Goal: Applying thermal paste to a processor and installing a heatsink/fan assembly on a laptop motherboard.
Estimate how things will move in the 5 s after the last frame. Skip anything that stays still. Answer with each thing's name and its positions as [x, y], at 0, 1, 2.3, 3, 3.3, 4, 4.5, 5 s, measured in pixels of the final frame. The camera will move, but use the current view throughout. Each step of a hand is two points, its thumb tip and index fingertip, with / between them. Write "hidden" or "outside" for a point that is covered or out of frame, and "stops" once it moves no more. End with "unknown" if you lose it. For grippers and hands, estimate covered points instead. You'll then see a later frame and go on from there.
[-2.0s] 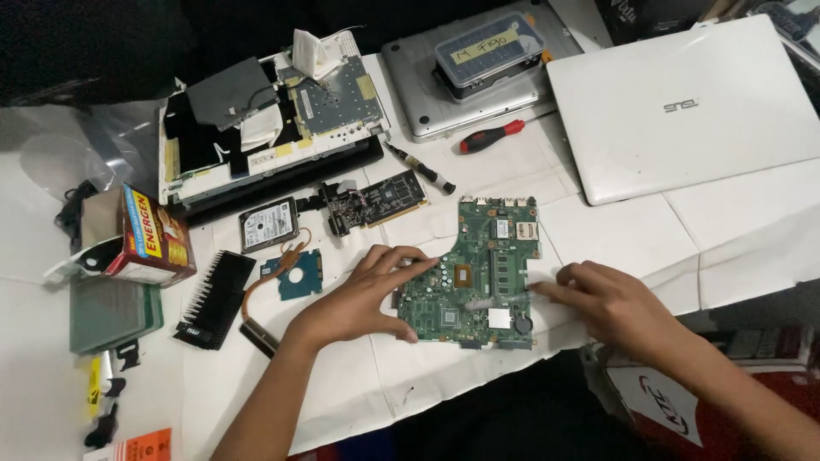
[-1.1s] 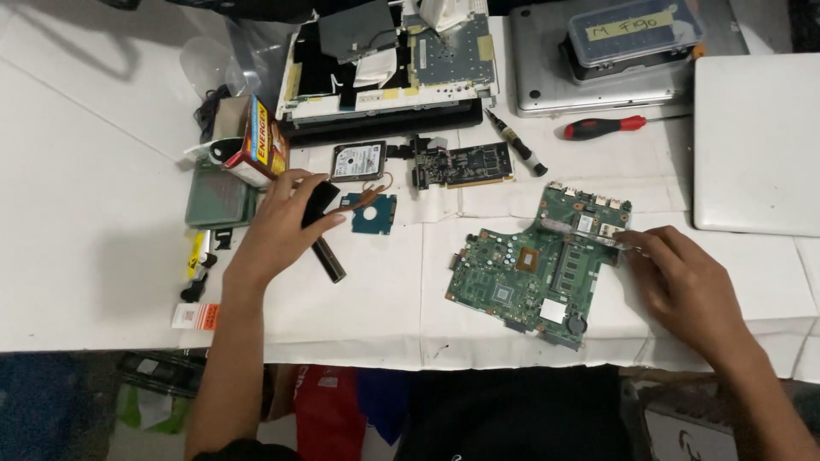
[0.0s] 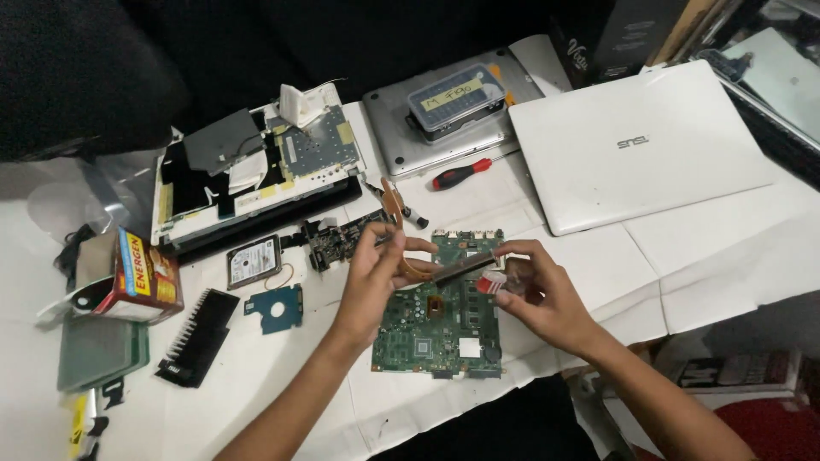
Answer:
copper heat pipe heatsink with black fins: [416, 265] [442, 260] [433, 262] [428, 257] [428, 257] [426, 252] [414, 248] [418, 241]
toothbrush with red and white bristles: [510, 282] [513, 238] [472, 252] [469, 247] [475, 239] [455, 248] [466, 235] [463, 227]
left hand: [395, 235]/[401, 234] [449, 272]/[453, 263] [442, 272]/[441, 276] [427, 258]/[437, 261] [426, 258]/[433, 262] [421, 251]/[428, 260] [410, 246]/[424, 257] [416, 246]/[429, 255]
right hand: [492, 295]/[495, 253] [494, 231]/[481, 232] [459, 265]/[453, 259] [466, 262]/[458, 255] [468, 254]/[460, 249] [449, 263]/[442, 257] [462, 239]/[453, 236] [453, 229]/[448, 227]

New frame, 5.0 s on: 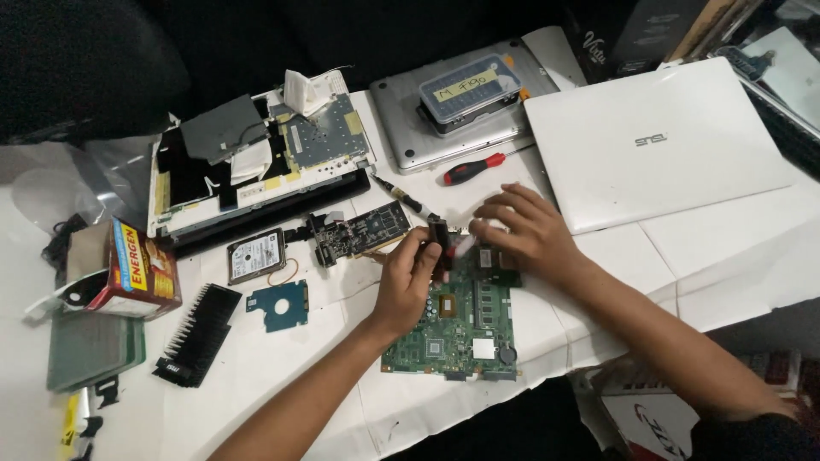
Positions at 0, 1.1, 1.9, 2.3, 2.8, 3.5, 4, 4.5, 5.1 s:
copper heat pipe heatsink with black fins: [437, 241] [421, 243] [432, 246] [435, 247] [438, 246] [414, 231] [423, 243] [426, 231] [419, 233]
toothbrush with red and white bristles: [482, 227] [492, 209] [479, 235] [488, 217] [486, 231] [459, 220] [478, 206] [452, 235] [450, 238]
left hand: [434, 246]/[447, 255] [412, 235]/[429, 241] [430, 245]/[439, 252] [426, 242]/[439, 249] [436, 244]/[449, 253] [408, 231]/[424, 227] [417, 246]/[430, 244] [421, 241]/[434, 241] [417, 240]/[428, 238]
right hand: [471, 228]/[466, 226] [503, 207]/[497, 197] [484, 240]/[483, 225] [502, 219]/[498, 208] [497, 235]/[487, 219] [466, 218]/[454, 206] [478, 204]/[472, 200] [457, 225]/[443, 223] [459, 234]/[447, 230]

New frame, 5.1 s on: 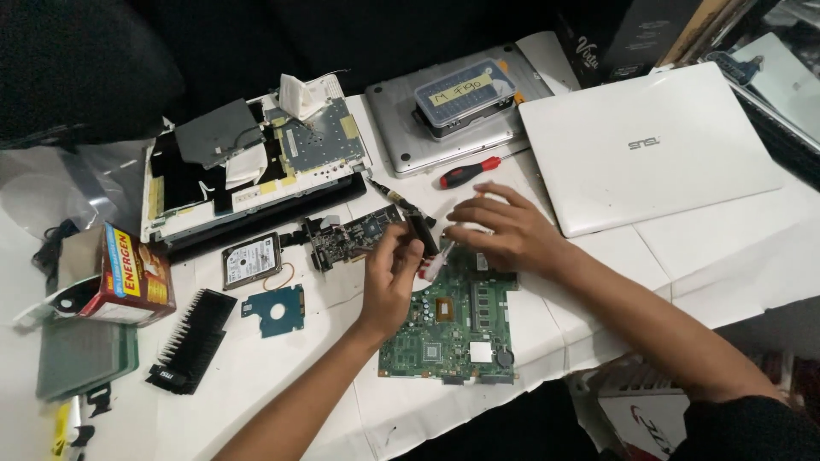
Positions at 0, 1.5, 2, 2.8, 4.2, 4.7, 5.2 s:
copper heat pipe heatsink with black fins: [419, 236] [424, 241] [426, 246] [433, 250] [420, 236] [415, 234] [422, 240]
toothbrush with red and white bristles: [450, 241] [458, 239] [473, 208] [472, 219] [456, 234] [459, 234] [463, 215]
left hand: [417, 243]/[427, 240] [425, 246]/[438, 253] [421, 242]/[435, 254] [430, 246]/[444, 251] [420, 244]/[431, 246] [409, 238]/[422, 241] [417, 241]/[430, 244]
right hand: [459, 237]/[446, 233] [469, 235]/[454, 229] [478, 201]/[466, 198] [468, 222]/[462, 217] [456, 228]/[448, 224] [464, 228]/[459, 224] [463, 209]/[458, 206]

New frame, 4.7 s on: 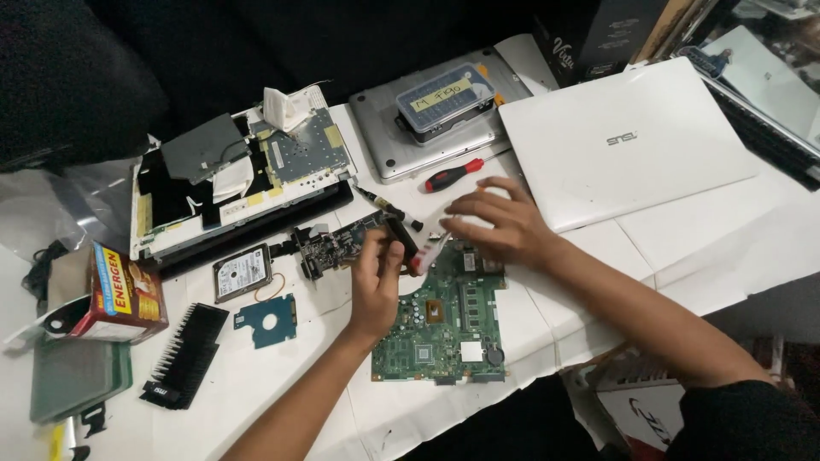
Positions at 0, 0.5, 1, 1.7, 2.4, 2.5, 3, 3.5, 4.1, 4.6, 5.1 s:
copper heat pipe heatsink with black fins: [400, 238] [408, 243] [408, 240] [411, 243] [413, 243] [414, 249] [414, 249] [419, 253] [414, 247] [413, 247] [406, 243]
toothbrush with red and white bristles: [445, 236] [448, 217] [445, 238] [445, 241] [441, 235] [451, 218] [460, 217] [448, 217] [447, 231] [459, 210] [436, 252]
left hand: [394, 242]/[408, 245] [402, 245]/[416, 247] [407, 248]/[421, 249] [412, 250]/[426, 256] [418, 252]/[427, 254] [409, 249]/[422, 254] [409, 249]/[421, 254] [413, 250]/[426, 255] [413, 249]/[427, 256] [411, 252]/[421, 252] [409, 252]/[419, 253]
right hand: [449, 229]/[444, 226] [448, 212]/[442, 208] [448, 234]/[437, 234] [446, 237]/[438, 235] [441, 234]/[437, 228] [450, 214]/[439, 211] [456, 217]/[451, 213] [452, 212]/[441, 211] [444, 228]/[438, 224] [463, 205]/[451, 204] [444, 243]/[426, 244]

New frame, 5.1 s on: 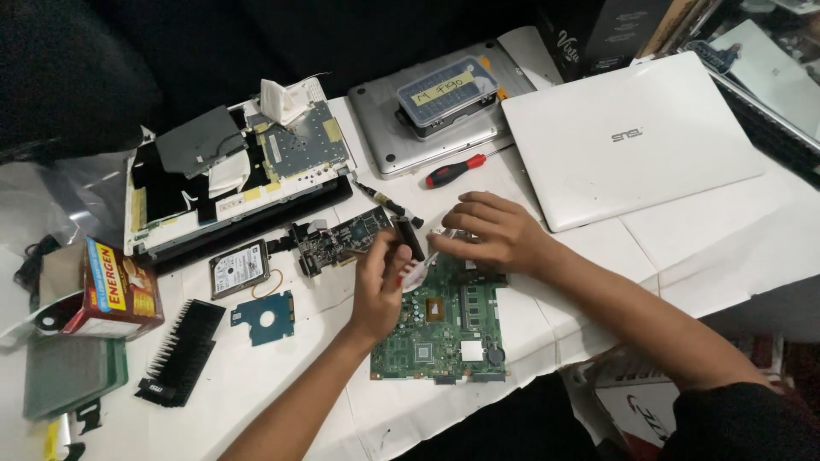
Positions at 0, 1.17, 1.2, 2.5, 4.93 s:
copper heat pipe heatsink with black fins: [406, 239] [401, 242] [400, 242] [416, 236] [429, 260]
toothbrush with red and white bristles: [437, 248] [451, 218] [456, 210] [442, 238] [465, 253]
left hand: [409, 249]/[419, 249] [397, 243]/[413, 247] [394, 242]/[411, 246] [414, 251]/[423, 253] unknown
right hand: [445, 240]/[427, 240] [462, 207]/[446, 211] [467, 199]/[451, 203] [448, 229]/[435, 229] [451, 239]/[452, 236]

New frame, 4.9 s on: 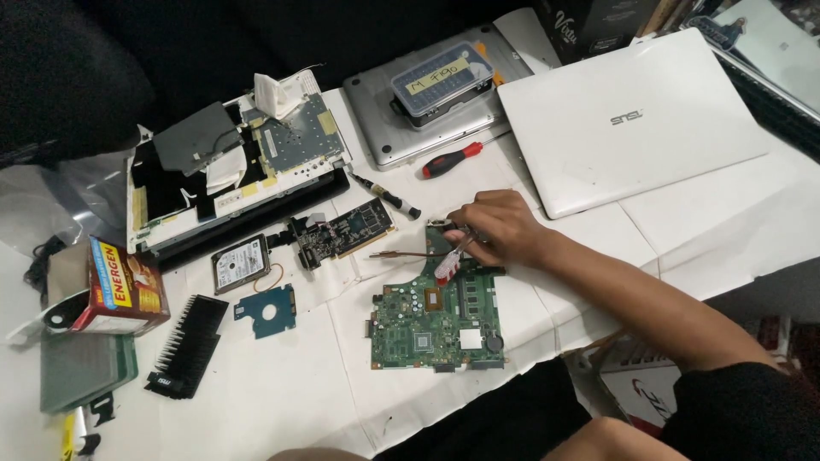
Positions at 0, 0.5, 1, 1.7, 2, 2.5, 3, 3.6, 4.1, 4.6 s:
copper heat pipe heatsink with black fins: [427, 251] [429, 252] [430, 251] [442, 237] [459, 247] [457, 244] [390, 237] [409, 236] stops
toothbrush with red and white bristles: [463, 243] [462, 245] [465, 244] [497, 234] [511, 252] [498, 256] [460, 208] [445, 232] [443, 243] [448, 244]
right hand: [448, 230]/[449, 227] [448, 231]/[447, 226] [451, 235]/[455, 226] [478, 223]/[474, 212] [489, 240]/[479, 228] [470, 242]/[466, 229] [461, 214]/[445, 200] [450, 230]/[440, 225] [449, 245]/[434, 238] [453, 237]/[437, 232]

